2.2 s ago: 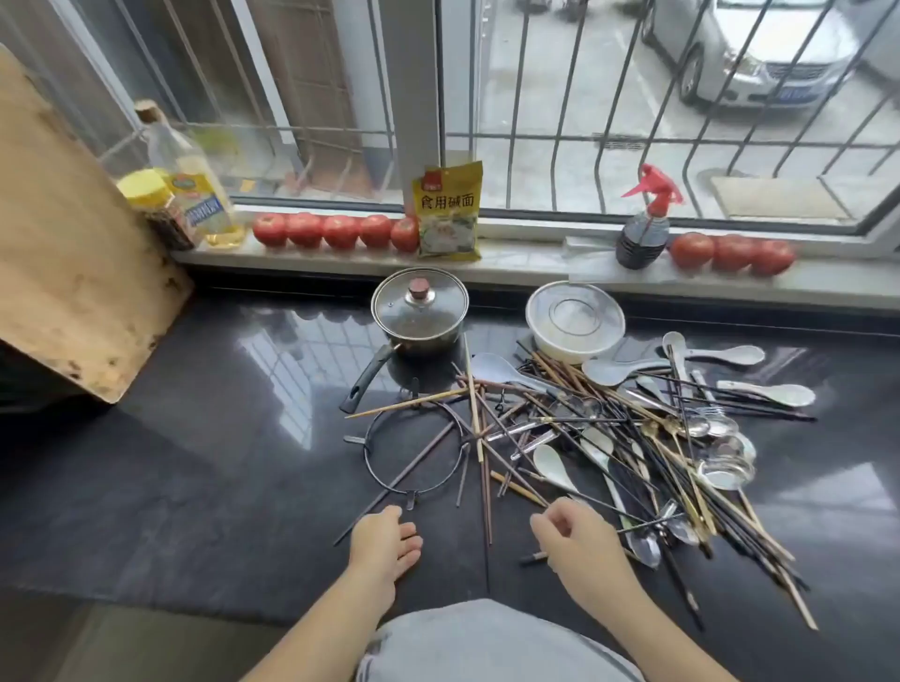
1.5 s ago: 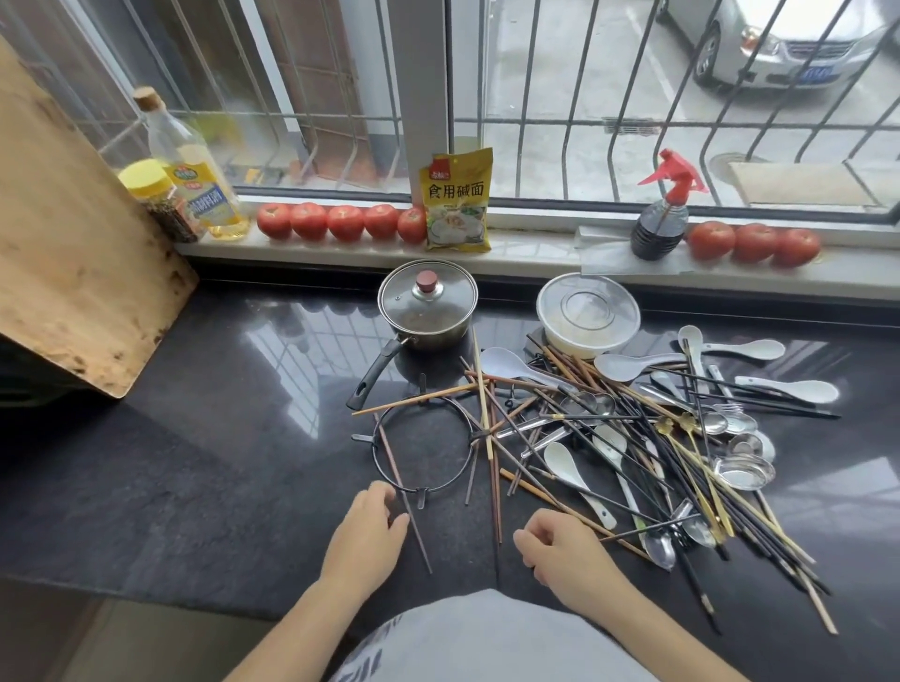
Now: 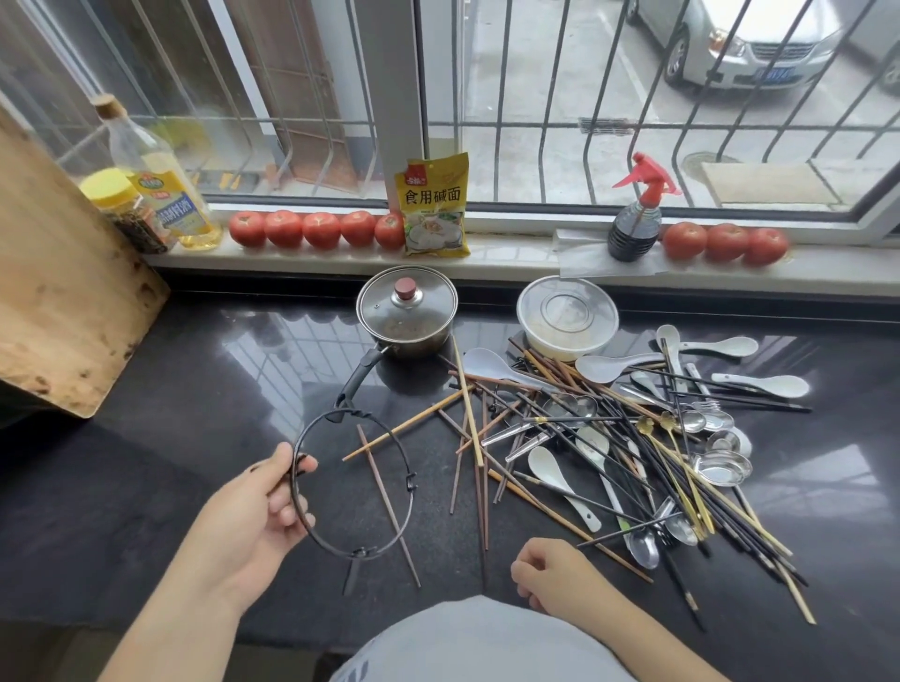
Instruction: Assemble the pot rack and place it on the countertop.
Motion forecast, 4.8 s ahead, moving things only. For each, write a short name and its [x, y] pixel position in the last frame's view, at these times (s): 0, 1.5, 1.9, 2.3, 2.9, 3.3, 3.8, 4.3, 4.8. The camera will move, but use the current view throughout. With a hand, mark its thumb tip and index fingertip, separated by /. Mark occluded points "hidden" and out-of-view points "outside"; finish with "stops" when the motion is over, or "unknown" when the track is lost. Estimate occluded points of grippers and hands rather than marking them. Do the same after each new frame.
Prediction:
black wire pot rack ring with clips: [353, 482] [385, 456] [384, 464] [392, 462] [285, 511] [312, 508] [320, 501] stops
black wire pot rack ring with prongs: hidden [510, 384] [605, 350] [636, 338] [522, 417] [494, 432] [519, 435] [503, 458] [329, 488]
short steel soup spoon: hidden [508, 420] [608, 397] [650, 389] [523, 451] [490, 465] [541, 451] [544, 481] [544, 481]
left hand: [289, 444]/[315, 461] [344, 429]/[366, 447] [346, 433]/[368, 449] [360, 428]/[385, 430] [317, 540]/[325, 532] [338, 592]/[349, 532] [456, 427]/[472, 435] [437, 448]/[455, 461] [276, 546]/[298, 554]
right hand: [522, 570]/[518, 586] [522, 358]/[522, 366] [599, 336]/[598, 334] [649, 311]/[641, 314] [581, 384]/[567, 381] [550, 395]/[536, 392] [583, 422]/[551, 430] [604, 435]/[566, 444] [421, 442]/[394, 488]

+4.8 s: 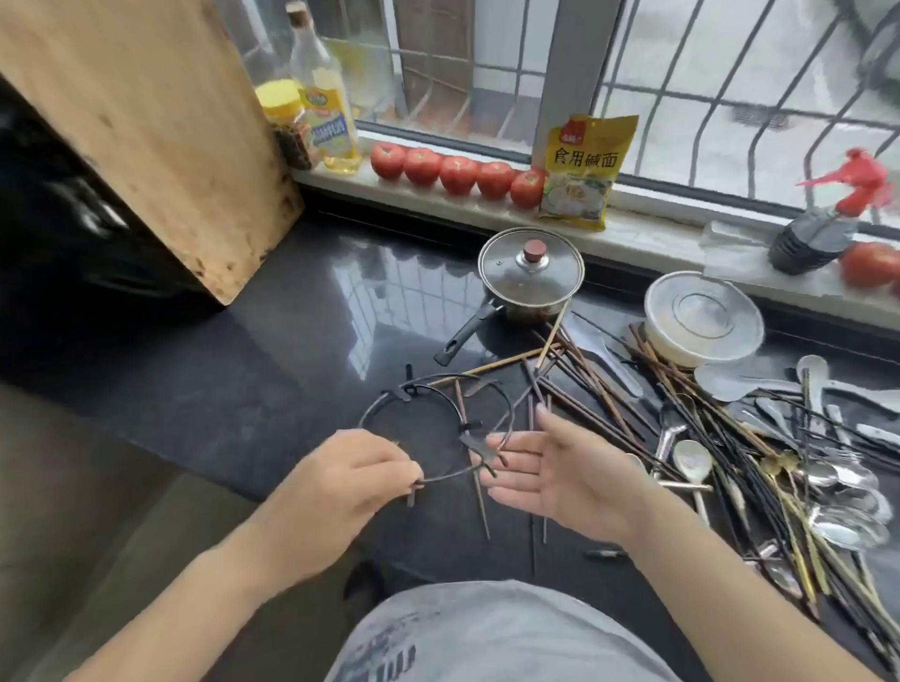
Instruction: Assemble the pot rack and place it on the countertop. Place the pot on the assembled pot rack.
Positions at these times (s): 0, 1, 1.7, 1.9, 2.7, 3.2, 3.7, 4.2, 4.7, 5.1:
black wire pot rack ring with prongs: [450, 426] [403, 430] [400, 434] [400, 434] [402, 437] [403, 438] [405, 437] [400, 431] stops
left hand: [395, 464]/[413, 478] [345, 435]/[349, 417] [347, 437]/[346, 427] [346, 436]/[348, 428] [353, 437]/[352, 427] [339, 436]/[347, 422] [334, 448]/[348, 431] [421, 453]/[412, 400] [431, 460]/[422, 412] [451, 441]/[433, 392]
right hand: [534, 408]/[495, 444] [453, 440]/[457, 410] [456, 430]/[459, 429] [454, 429]/[460, 427] [448, 429]/[460, 425] [476, 426]/[470, 422] [469, 440]/[462, 420] [448, 448]/[450, 406] [457, 451]/[445, 398] [496, 427]/[486, 396]

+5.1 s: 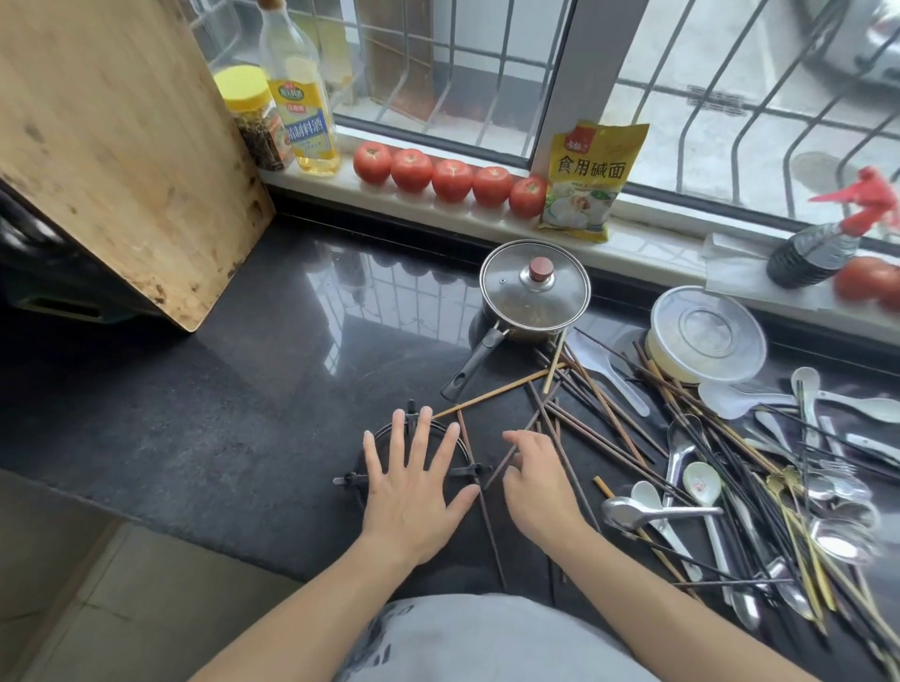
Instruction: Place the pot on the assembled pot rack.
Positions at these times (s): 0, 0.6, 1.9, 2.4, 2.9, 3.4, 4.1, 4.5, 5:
black wire pot rack ring with clips: [411, 471] [360, 435] [379, 416] [380, 420] [375, 430] [387, 426] hidden hidden [349, 385]
black wire pot rack ring with prongs: [411, 468] [360, 432] [378, 415] [380, 419] [375, 429] [387, 424] hidden hidden [348, 384]
small pot with glass lid: [534, 290] [535, 287] [464, 361] [460, 367] [409, 377] [422, 385] [377, 388] [374, 388] [351, 336]
left hand: [471, 483]/[446, 427] [420, 455]/[396, 408] [389, 502]/[392, 467] [408, 479]/[402, 446] [326, 455]/[314, 434] [317, 422]/[318, 426] [362, 466]/[394, 469] [383, 468]/[402, 475] [290, 381]/[336, 399]
right hand: [517, 466]/[503, 430] [479, 332]/[470, 338] [490, 463]/[505, 480] [485, 469]/[501, 484] [440, 485]/[458, 492] [460, 494]/[481, 500] [381, 506]/[372, 504] [480, 492]/[471, 501] [405, 370]/[392, 367]

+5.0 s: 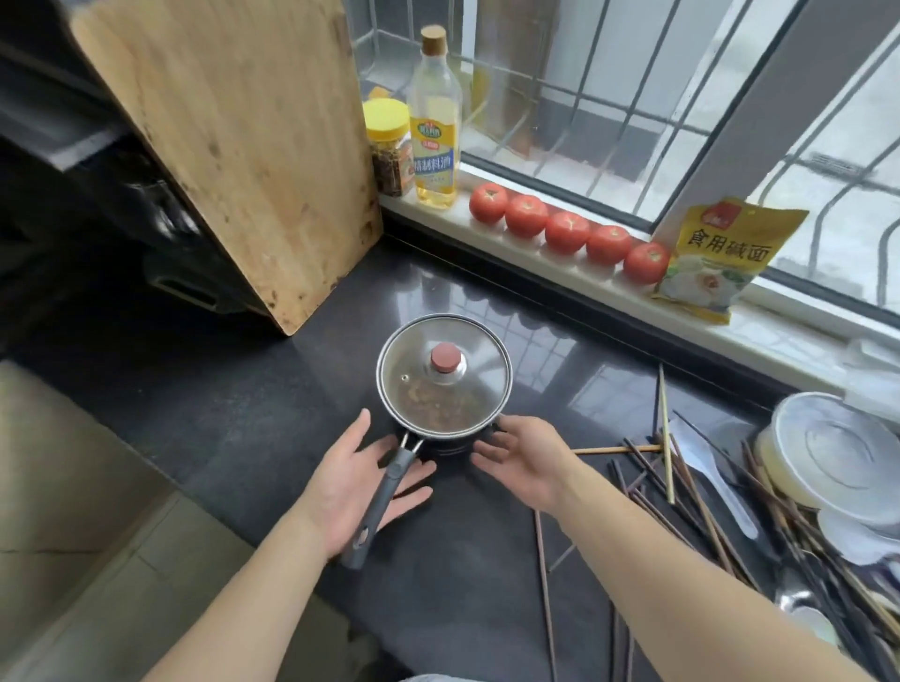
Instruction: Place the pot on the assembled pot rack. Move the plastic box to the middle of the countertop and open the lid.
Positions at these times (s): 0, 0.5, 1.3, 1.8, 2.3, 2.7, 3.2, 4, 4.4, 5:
black wire pot rack ring with clips: [447, 444] [405, 341] [403, 302] [406, 309] [397, 293] stops
black wire pot rack ring with prongs: [447, 443] [404, 340] [403, 301] [406, 308] [396, 292] [396, 287] stops
small pot with glass lid: [443, 378] [404, 286] [388, 246] [398, 254] [390, 238] stops
round clear lidded food tub: [835, 461] [835, 461] [835, 461] [835, 461] [835, 461] [835, 461] [835, 461] [888, 447] [559, 476] [461, 294]
left hand: [377, 413]/[413, 437] [375, 319]/[383, 308] [339, 286]/[341, 284] [343, 296]/[348, 288] [349, 284]/[349, 270] [351, 277]/[353, 268] [466, 374]/[468, 348] [611, 561]/[631, 559] [545, 504]/[566, 506] [454, 324]/[450, 319]
right hand: [489, 424]/[474, 416] [446, 339]/[442, 331] [411, 326]/[393, 323] [412, 312]/[398, 320] [429, 294]/[426, 294] [425, 313]/[420, 292] [584, 418]/[580, 403] outside [623, 548]/[599, 552] [612, 564]/[603, 575]

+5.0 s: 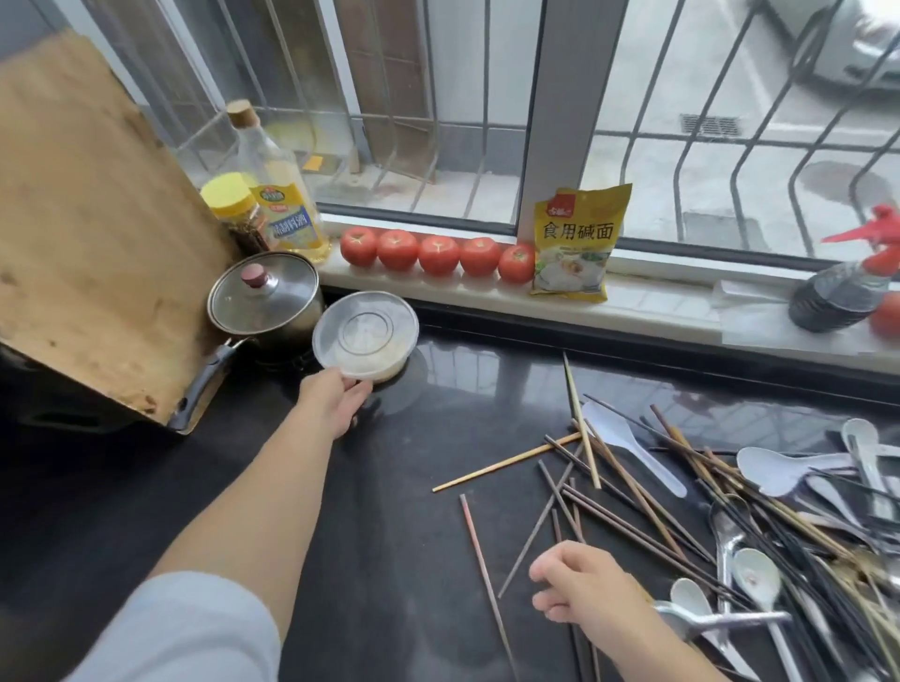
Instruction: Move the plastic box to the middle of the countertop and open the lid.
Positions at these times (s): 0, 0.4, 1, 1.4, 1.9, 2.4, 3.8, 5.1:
pile of chopsticks and spoons: [766, 548] [766, 548] [765, 553] [774, 549] [770, 540] [713, 519] [824, 502] [824, 502]
short steel soup spoon: [707, 620] [707, 620] [707, 620] [769, 632] [822, 637] [837, 627] hidden [825, 630]
brown wooden chopstick: [487, 584] [492, 603] hidden hidden hidden hidden hidden hidden
light bamboo chopstick: [506, 463] [524, 462] [540, 428] hidden hidden hidden hidden hidden
left hand: [350, 374]/[349, 369] [503, 526]/[474, 479] [586, 525]/[542, 485] [718, 544]/[665, 490] [752, 601]/[707, 548] [817, 597]/[806, 593] outside outside
right hand: [546, 574]/[539, 589] [590, 623]/[579, 630] outside/[792, 679] outside/[844, 657] outside outside outside outside

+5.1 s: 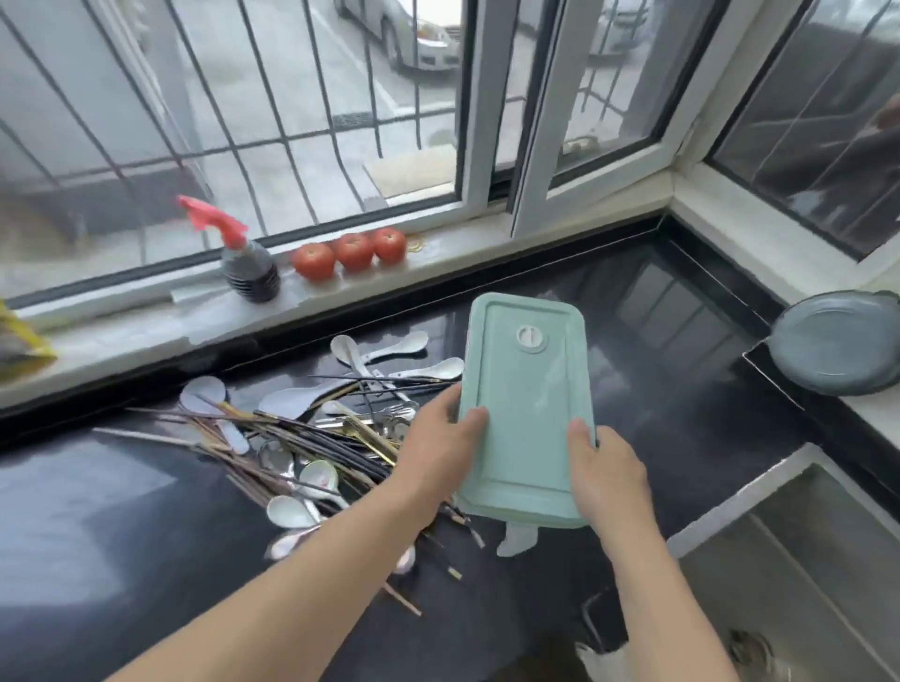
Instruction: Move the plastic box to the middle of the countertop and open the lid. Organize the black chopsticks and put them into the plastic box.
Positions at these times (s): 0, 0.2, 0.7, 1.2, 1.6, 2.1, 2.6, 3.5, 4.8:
clear rectangular plastic box: [523, 429] [152, 559] outside outside outside outside outside outside outside
mint green box lid: [526, 408] [147, 535] outside outside outside outside outside outside outside
left hand: [481, 409]/[498, 383] [155, 533]/[177, 493] outside outside outside outside outside outside [171, 632]/[192, 591]
right hand: [579, 418]/[574, 458] [290, 499]/[302, 506] outside outside outside outside [95, 570]/[68, 550] [99, 651]/outside [402, 582]/[374, 565]

